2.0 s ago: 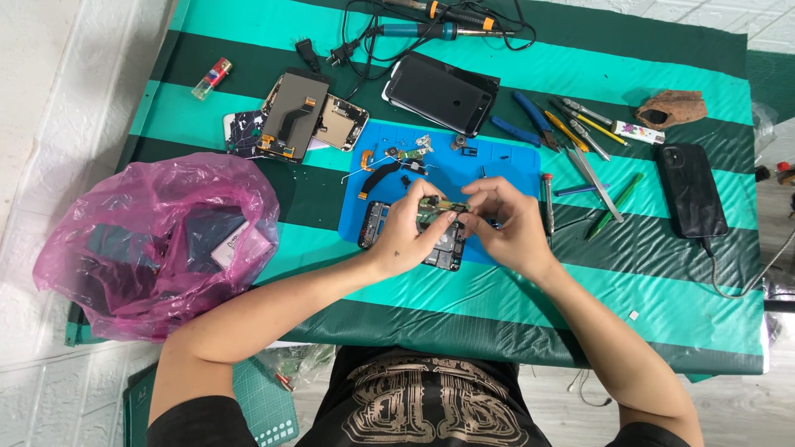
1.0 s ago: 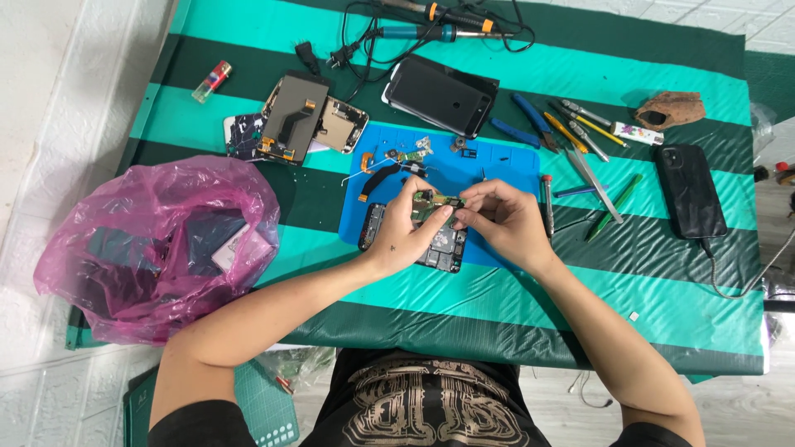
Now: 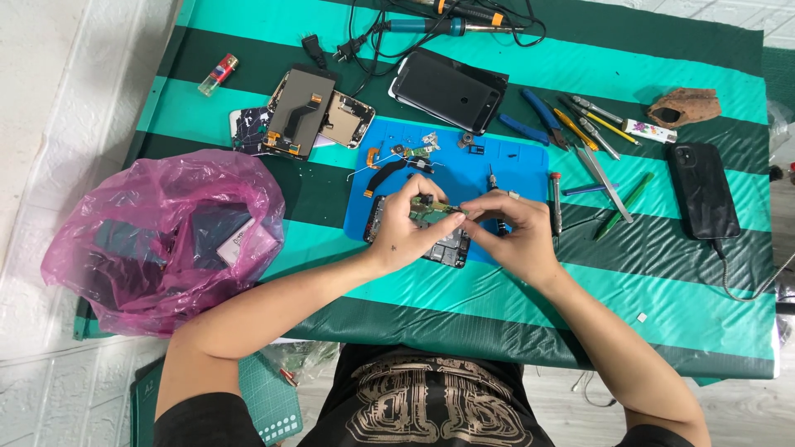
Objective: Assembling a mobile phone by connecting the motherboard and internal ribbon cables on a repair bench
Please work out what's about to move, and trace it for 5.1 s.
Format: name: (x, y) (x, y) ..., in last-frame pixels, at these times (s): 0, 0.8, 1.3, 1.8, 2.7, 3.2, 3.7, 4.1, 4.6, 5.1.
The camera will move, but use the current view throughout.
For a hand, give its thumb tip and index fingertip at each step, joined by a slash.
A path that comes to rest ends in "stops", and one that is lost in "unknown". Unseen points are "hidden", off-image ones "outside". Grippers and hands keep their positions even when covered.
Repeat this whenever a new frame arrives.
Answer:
green phone motherboard: (436, 210) (439, 210) (446, 208) (446, 213) (446, 226) (449, 220) (504, 164) (508, 160) (509, 161) (502, 176)
phone chassis with metal midplate: (417, 232) (417, 232) (417, 232) (417, 232) (417, 232) (417, 232) (417, 232) (415, 238) (427, 225) (461, 220)
left hand: (460, 215)/(433, 210) (456, 212)/(439, 212) (464, 215)/(449, 209) (467, 218)/(455, 205) (456, 224)/(457, 226) (461, 226)/(458, 213) (455, 236)/(445, 207) (430, 274)/(445, 208) (448, 224)/(441, 201) (453, 206)/(450, 191)
right hand: (460, 224)/(462, 207) (463, 216)/(463, 209) (474, 210)/(478, 202) (471, 214)/(471, 215) (466, 224)/(469, 223) (473, 213)/(468, 215) (517, 175)/(527, 170) (520, 169)/(527, 165) (526, 169)/(528, 164) (511, 191)/(528, 193)

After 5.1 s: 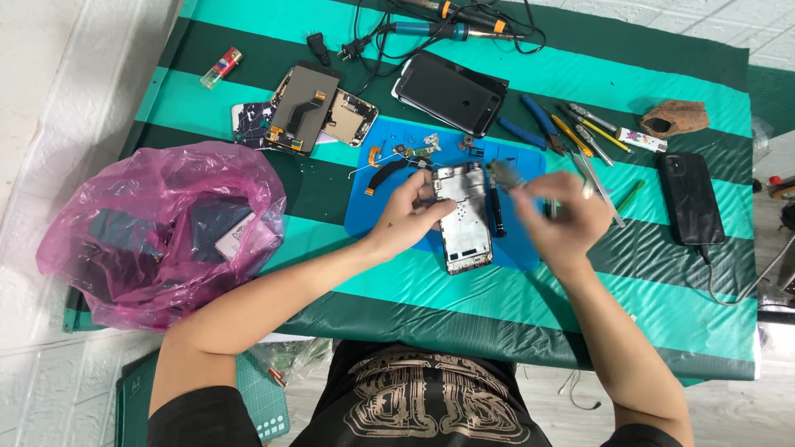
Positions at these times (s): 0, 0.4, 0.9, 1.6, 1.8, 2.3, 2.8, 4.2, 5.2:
green phone motherboard: (504, 175) (482, 201) (479, 195) (477, 189) (477, 188) (473, 192) (475, 191) (474, 213) (468, 200)
phone chassis with metal midplate: (463, 217) (472, 230) (476, 229) (477, 228) (476, 227) (474, 231) (471, 217) (474, 217) (465, 212)
left hand: (455, 203)/(452, 189) (448, 208)/(443, 209) (451, 209)/(447, 211) (449, 202)/(446, 205) (447, 200)/(445, 204) (464, 207)/(451, 203) (458, 198)/(452, 192) (454, 210)/(468, 196) (455, 206)/(462, 184)
right hand: (512, 191)/(529, 192) (478, 221)/(477, 233) (470, 217)/(474, 227) (469, 216)/(467, 216) (463, 218)/(464, 215) (500, 213)/(494, 201) (487, 209)/(489, 198) (478, 224)/(482, 221) (482, 217)/(487, 209)

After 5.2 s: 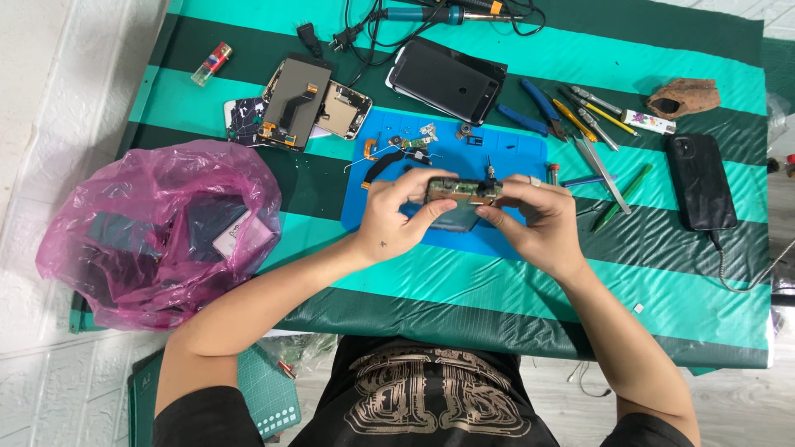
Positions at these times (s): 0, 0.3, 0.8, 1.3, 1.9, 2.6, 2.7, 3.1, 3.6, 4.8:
green phone motherboard: (463, 191) (464, 187) (472, 185) (472, 190) (470, 193) (466, 195) (467, 195) (463, 206) (463, 207) (460, 214)
phone chassis with metal midplate: (458, 205) (456, 222) (463, 223) (462, 223) (458, 224) (454, 225) (455, 225) (457, 230) (453, 235) (450, 243)
left hand: (450, 198)/(456, 176) (457, 198)/(462, 163) (451, 197)/(463, 163) (448, 200)/(460, 165) (449, 205)/(463, 168) (446, 199)/(465, 167) (445, 199)/(461, 170) (448, 199)/(460, 195) (450, 199)/(459, 195) (455, 212)/(461, 204)
right hand: (479, 209)/(484, 201) (472, 211)/(489, 215) (469, 205)/(489, 211) (469, 209)/(493, 212) (468, 210)/(493, 212) (488, 204)/(484, 206) (489, 203)/(483, 206) (486, 210)/(481, 214) (481, 211)/(478, 186) (479, 207)/(482, 199)

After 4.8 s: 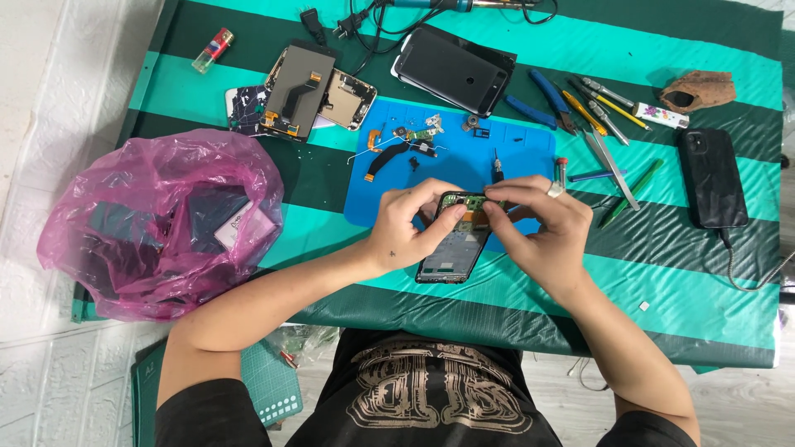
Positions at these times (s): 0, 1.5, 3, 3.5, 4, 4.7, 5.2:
green phone motherboard: (466, 209) (468, 220) (472, 224) (472, 208) (473, 209) (475, 216) (471, 208)
phone chassis with metal midplate: (455, 238) (456, 246) (458, 201) (469, 202) (473, 205) (473, 211) (471, 204)
left hand: (460, 206)/(467, 198) (462, 222)/(468, 205) (458, 221)/(469, 219) (452, 209)/(461, 198) (454, 208)/(464, 198) (455, 215)/(467, 206) (455, 207)/(465, 199)
right hand: (486, 202)/(489, 194) (495, 214)/(496, 212) (486, 223)/(483, 216) (488, 211)/(487, 196) (494, 209)/(490, 201) (492, 217)/(484, 208) (490, 209)/(485, 196)

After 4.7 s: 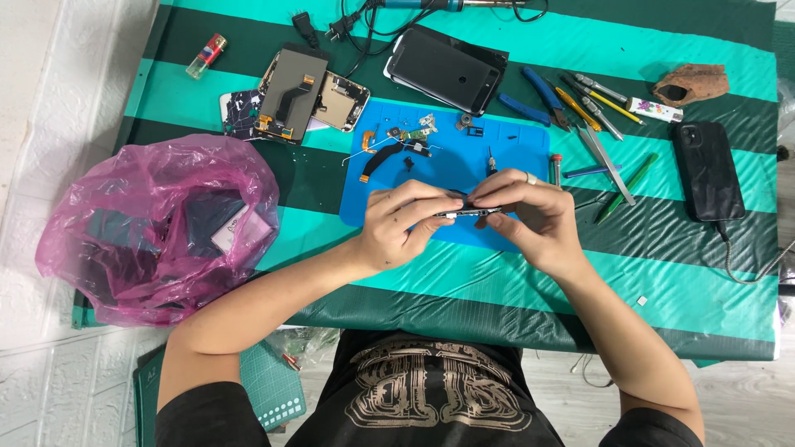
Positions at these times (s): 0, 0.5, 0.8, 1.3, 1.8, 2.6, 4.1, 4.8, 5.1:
green phone motherboard: (467, 214) (463, 206) (465, 211) (460, 212) (460, 195) (454, 163) (465, 202) stops
phone chassis with metal midplate: (466, 209) (463, 202) (465, 210) (458, 212) (455, 202) (435, 187) (431, 204) stops
black precision screwdriver: (492, 168) (492, 168) (492, 168) (492, 168) (492, 168) (492, 168) (513, 188) stops
left hand: (447, 213)/(459, 204) (447, 206)/(457, 197) (450, 214)/(459, 203) (451, 211)/(460, 199) (444, 197)/(452, 179) (431, 165)/(434, 154) (454, 228)/(468, 169) (462, 228)/(476, 167) (461, 228)/(479, 162)
right hand: (484, 215)/(477, 206) (482, 207)/(477, 193) (487, 206)/(483, 200) (486, 210)/(482, 200) (488, 202)/(483, 182) (485, 190)/(483, 187) (507, 195)/(512, 187) stops

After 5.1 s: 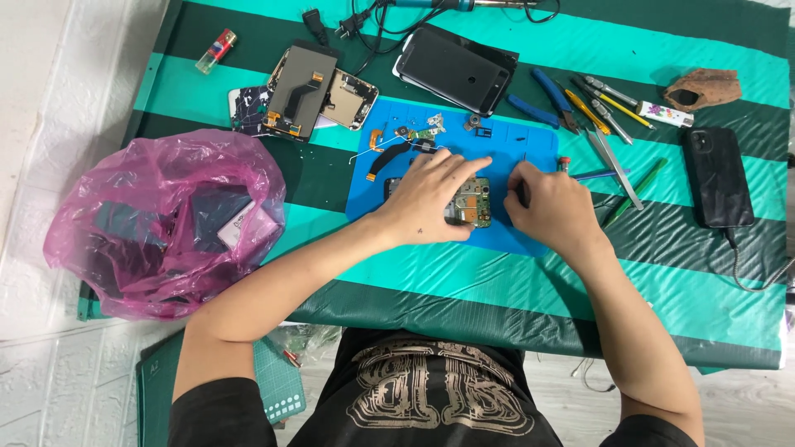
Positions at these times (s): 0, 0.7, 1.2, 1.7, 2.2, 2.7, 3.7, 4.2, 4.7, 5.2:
green phone motherboard: (473, 202) (473, 202) (473, 202) (472, 200) (477, 186) (461, 177) (457, 180) (456, 180) (457, 180) (465, 197)
tiny black phone component: (522, 139) (522, 139) (522, 139) (522, 139) (522, 139) (524, 141) (529, 155) (529, 168) (524, 179) (507, 186)
left hand: (467, 228)/(487, 162) (470, 227)/(487, 160) (473, 227)/(493, 158) (476, 226)/(494, 158) (477, 223)/(482, 135) (440, 176)/(466, 136) (428, 173)/(475, 140) (429, 171)/(474, 140) (434, 176)/(474, 148) (447, 199)/(485, 152)
right hand: (514, 196)/(515, 191) (498, 190)/(491, 194) (498, 195)/(492, 196) (497, 189)/(489, 192) (544, 144)/(545, 139) (537, 139)/(533, 131) (533, 157)/(533, 146) (533, 173)/(532, 159) (527, 186)/(532, 173) (506, 193)/(514, 180)

